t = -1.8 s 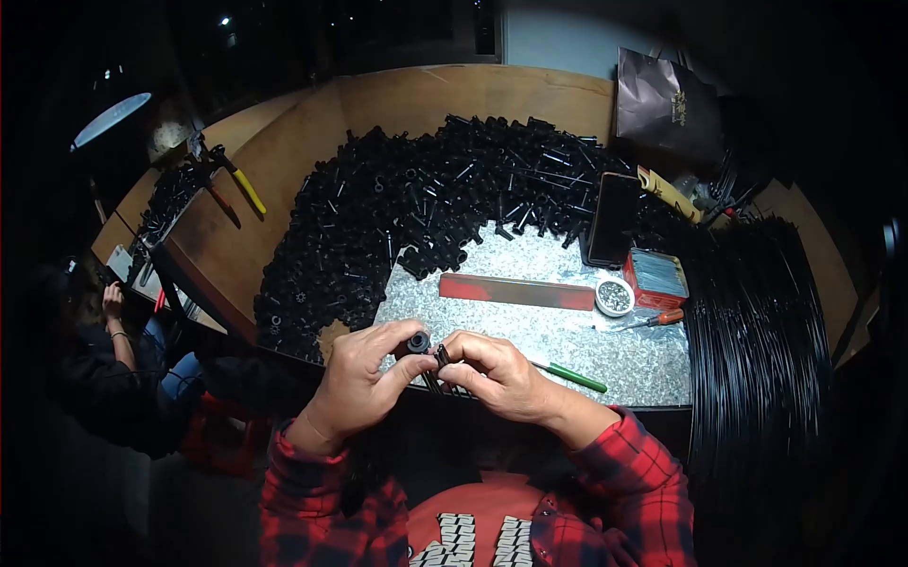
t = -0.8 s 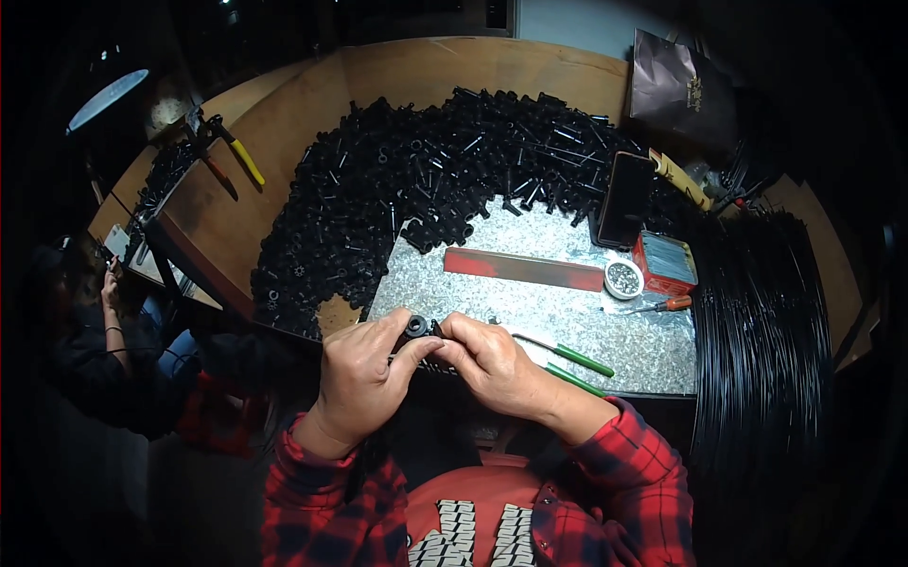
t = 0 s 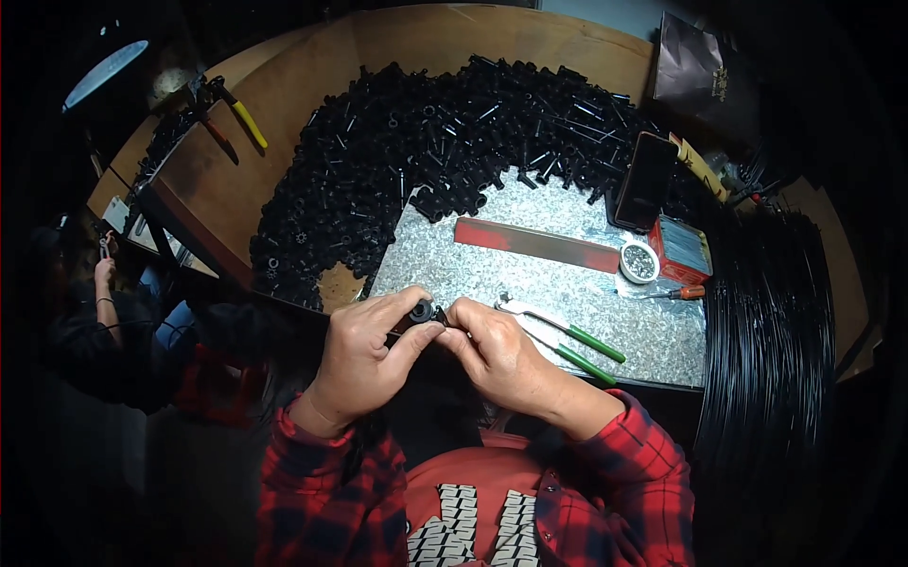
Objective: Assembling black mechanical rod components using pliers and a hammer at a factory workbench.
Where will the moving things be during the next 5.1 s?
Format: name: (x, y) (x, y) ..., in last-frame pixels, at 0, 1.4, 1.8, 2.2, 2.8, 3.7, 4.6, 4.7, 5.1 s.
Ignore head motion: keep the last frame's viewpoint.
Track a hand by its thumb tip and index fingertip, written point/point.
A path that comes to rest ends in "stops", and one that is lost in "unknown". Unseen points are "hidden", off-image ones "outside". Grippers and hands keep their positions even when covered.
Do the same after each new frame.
black rod assembly with round plastic hub: (421, 312) (438, 414) (416, 420) (381, 383) (413, 377) (443, 377) stops
green-handled pincer pliers: (559, 336) (559, 336) (559, 336) (559, 336) (555, 331) (556, 342) (592, 325) (566, 353) (549, 363)
left hand: (430, 325)/(425, 295) (468, 418)/(431, 338) (452, 422)/(398, 349) (412, 373)/(382, 343) (445, 369)/(432, 357) (495, 410)/(456, 336) (494, 411)/(457, 333) (496, 411)/(458, 335) (503, 393)/(462, 334)
right hand: (442, 333)/(457, 331) (473, 409)/(447, 391) (444, 432)/(433, 410) (507, 378)/(501, 339) (559, 361)/(569, 341) (577, 333)/(587, 312) (581, 353)/(591, 353) (582, 341)/(594, 342) (563, 347)/(568, 337)

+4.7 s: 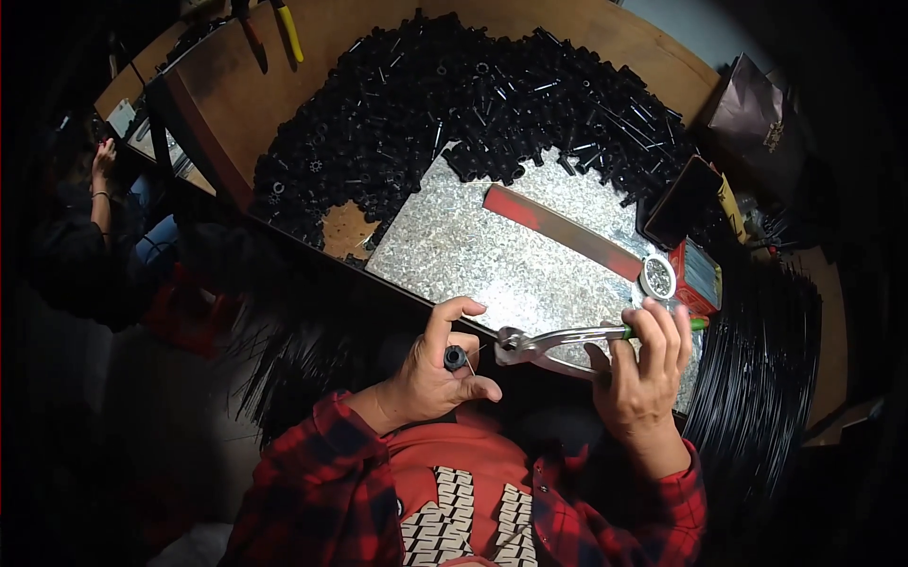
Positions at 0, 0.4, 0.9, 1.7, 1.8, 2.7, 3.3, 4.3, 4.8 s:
black rod assembly with round plastic hub: (454, 357) (458, 355) (451, 362) (459, 381) (461, 383) (454, 369) (449, 382) (440, 381) (470, 389)
green-handled pincer pliers: (575, 350) (554, 357) (548, 383) (524, 430) (527, 433) (515, 398) (661, 257) (623, 230) (522, 388)
left hand: (503, 399)/(478, 309) (515, 382)/(483, 309) (511, 403)/(482, 348) (487, 444)/(490, 386) (482, 446)/(488, 389) (496, 426)/(500, 364) (486, 441)/(483, 337) (478, 431)/(462, 326) (519, 438)/(502, 338)
right hand: (604, 345)/(615, 349) (582, 346)/(590, 337) (567, 389)/(590, 397) (553, 449)/(556, 462) (551, 481)/(547, 469) (537, 422)/(544, 402) (672, 294)/(673, 289) (629, 267)/(633, 268) (489, 399)/(498, 376)

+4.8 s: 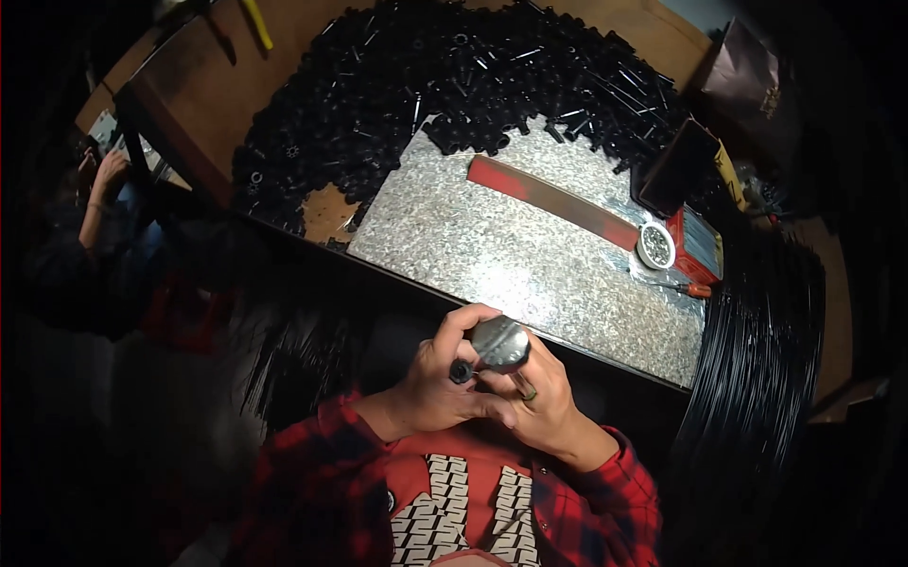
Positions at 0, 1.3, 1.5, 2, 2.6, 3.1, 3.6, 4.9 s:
black rod assembly with round plastic hub: (460, 371) (461, 371) (458, 371) (461, 374) (474, 375) (429, 358) (419, 340) (438, 349)
green-handled pincer pliers: (514, 369) (541, 398) (550, 391) (559, 380) (575, 407) (511, 280) (512, 380) (524, 382)
left hand: (513, 422)/(491, 316) (515, 413)/(493, 307) (513, 412)/(489, 306) (514, 417)/(488, 308) (519, 412)/(489, 313) (485, 410)/(452, 297) (476, 405)/(456, 294) (493, 407)/(469, 294)
right hand: (480, 381)/(487, 357) (481, 382)/(484, 367) (468, 389)/(482, 365) (473, 386)/(481, 367) (468, 388)/(488, 368) (459, 367)/(480, 344) (553, 401)/(527, 354) (574, 396)/(553, 352)

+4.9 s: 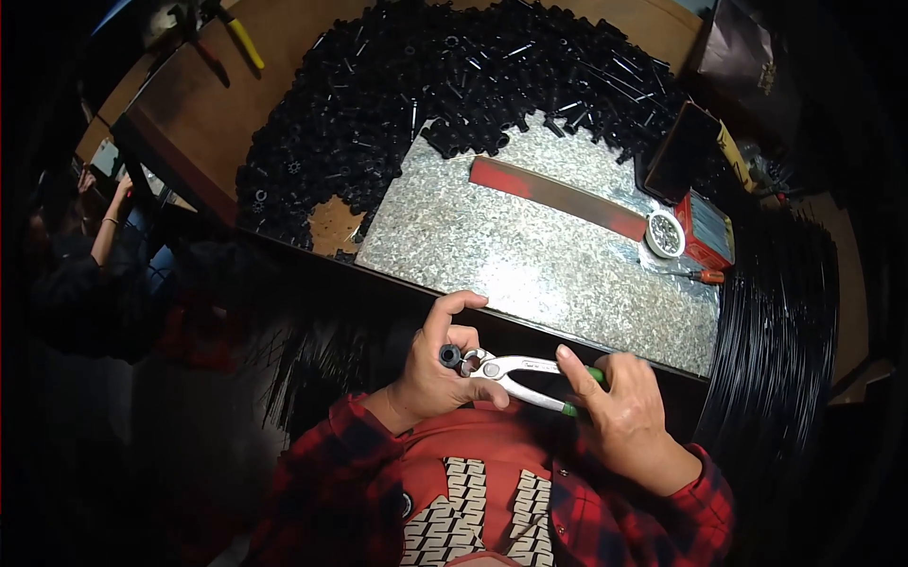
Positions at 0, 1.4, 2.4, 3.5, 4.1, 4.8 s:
green-handled pincer pliers: (539, 383) (633, 304) stops
bunch of thin black rods: hidden hidden (824, 315) (879, 263) (752, 158) (607, 196)
left hand: (507, 411)/(477, 299) (150, 301)/(181, 269) (343, 300)/(331, 288) (382, 319)/(380, 296) (478, 291)/(488, 245) (487, 241)/(485, 222)
right hand: (589, 394)/(564, 352) (803, 328)/(813, 317) (825, 321)/(825, 323) (877, 281)/(871, 300) (778, 214)/(774, 243) (658, 209)/(640, 251)

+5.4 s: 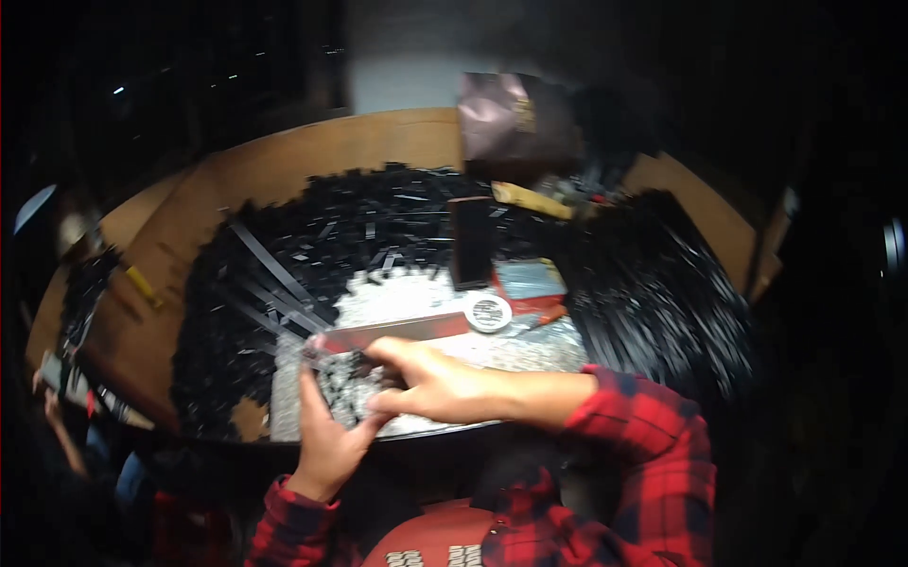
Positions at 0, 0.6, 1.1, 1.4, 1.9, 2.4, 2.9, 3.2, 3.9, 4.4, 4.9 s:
bunch of thin black rods: (326, 344) (321, 387) (295, 405) (300, 411) (339, 392) (320, 370) (380, 365) (384, 423) (352, 316) (378, 412) (409, 398)
left hand: (386, 410)/(320, 344) (321, 352)/(311, 333) (294, 371)/(295, 362) (305, 383)/(303, 372) (367, 379)/(365, 363) (343, 377)/(348, 360) (390, 369)/(398, 348) (398, 457)/(415, 413) (353, 273)/(369, 274) (407, 449)/(402, 401) (415, 446)/(421, 405)
right hand: (373, 402)/(370, 362) (435, 473)/(419, 437) (656, 282)/(663, 275) (694, 285)/(697, 284) (572, 275)/(575, 280) (427, 459)/(411, 454) (428, 463)/(431, 469) (428, 463)/(426, 459) (391, 422)/(390, 434) (425, 476)/(424, 476) (450, 470)/(454, 466)

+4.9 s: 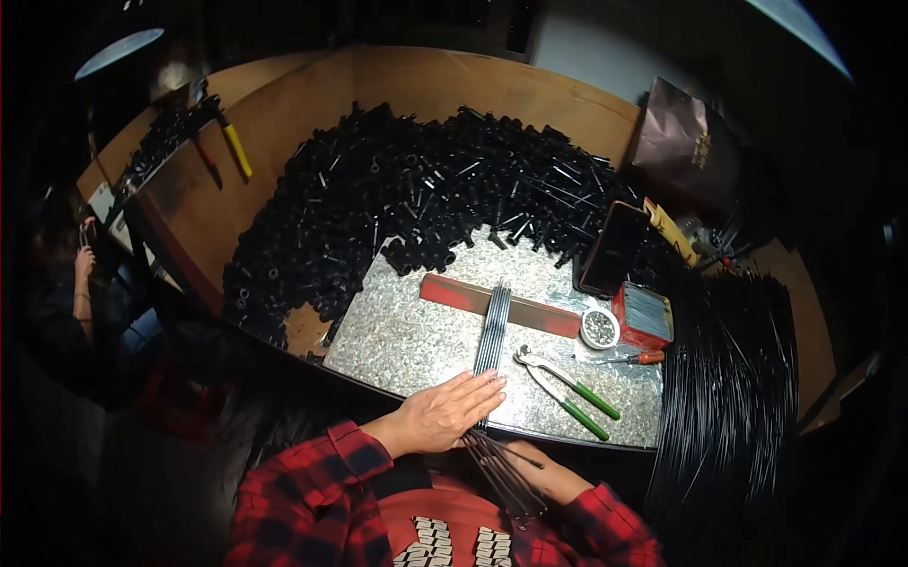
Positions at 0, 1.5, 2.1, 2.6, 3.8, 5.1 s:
bunch of thin black rods: (485, 376) (497, 362) (500, 372) (491, 377) (491, 366) (500, 361)
left hand: (472, 428)/(499, 390) (500, 438)/(511, 377) (490, 434)/(506, 392) (476, 419)/(505, 376) (465, 424)/(503, 377) (500, 436)/(514, 368)
right hand: (487, 461)/(491, 457) (671, 317)/(670, 311) (663, 312)/(660, 290) (558, 312)/(546, 296) (552, 305)/(550, 303) (665, 318)/(668, 314)

